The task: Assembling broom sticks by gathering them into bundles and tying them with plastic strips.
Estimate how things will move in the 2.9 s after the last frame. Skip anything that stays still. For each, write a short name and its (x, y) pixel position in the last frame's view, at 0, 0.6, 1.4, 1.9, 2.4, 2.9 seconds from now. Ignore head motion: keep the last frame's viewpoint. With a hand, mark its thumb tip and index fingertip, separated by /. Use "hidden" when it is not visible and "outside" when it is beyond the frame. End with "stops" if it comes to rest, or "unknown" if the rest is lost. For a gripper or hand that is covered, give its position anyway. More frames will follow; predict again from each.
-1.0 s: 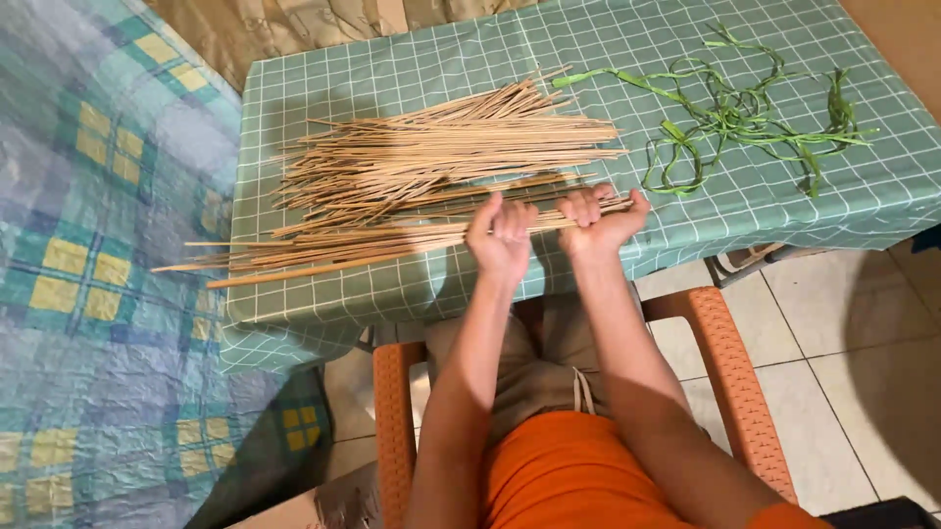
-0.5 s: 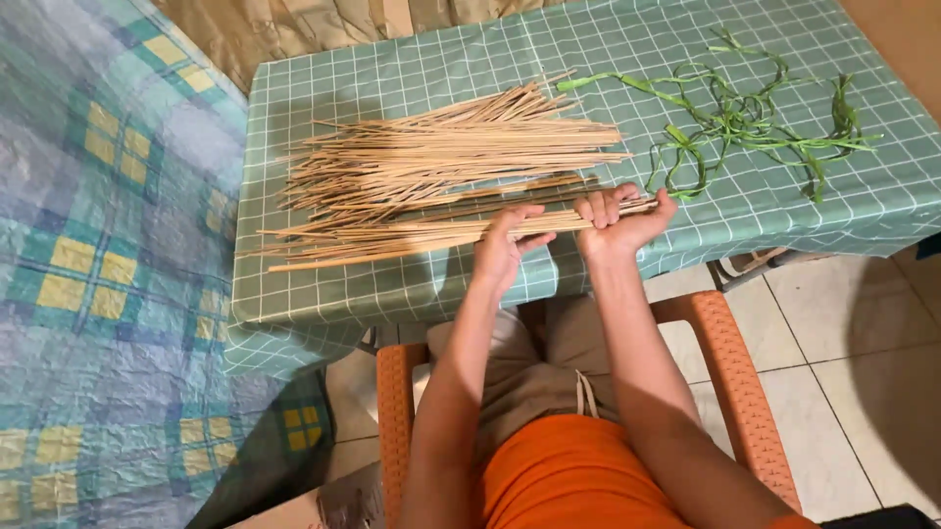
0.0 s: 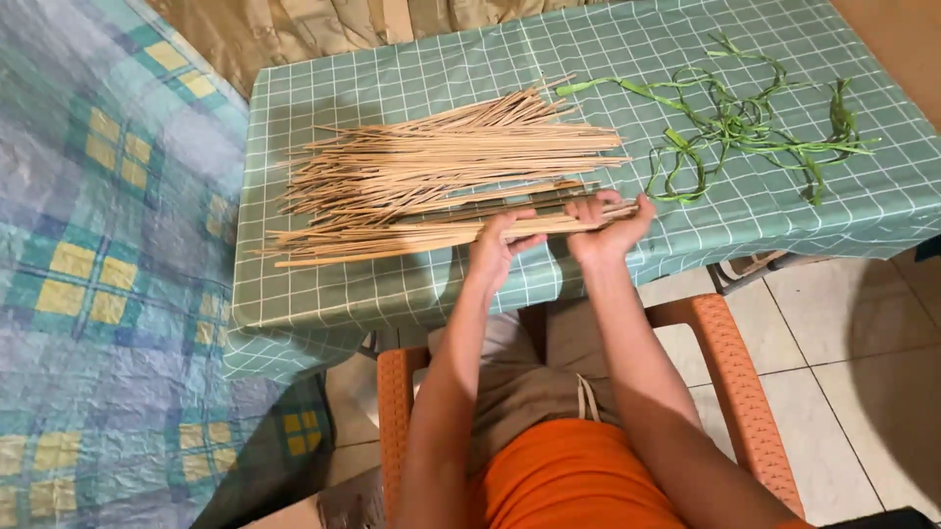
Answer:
thin tan broom stick: hidden hidden (466, 185) (499, 167) (493, 162) hidden
left hand: (513, 214)/(528, 212) (509, 211)/(517, 209) (506, 209)/(525, 197) (505, 211)/(519, 195) (505, 208)/(514, 195) (502, 202)/(523, 204)
right hand: (643, 194)/(606, 200) (593, 159)/(574, 150) (588, 141)/(582, 149) (646, 141)/(641, 135) (646, 157)/(643, 136) (618, 194)/(607, 190)

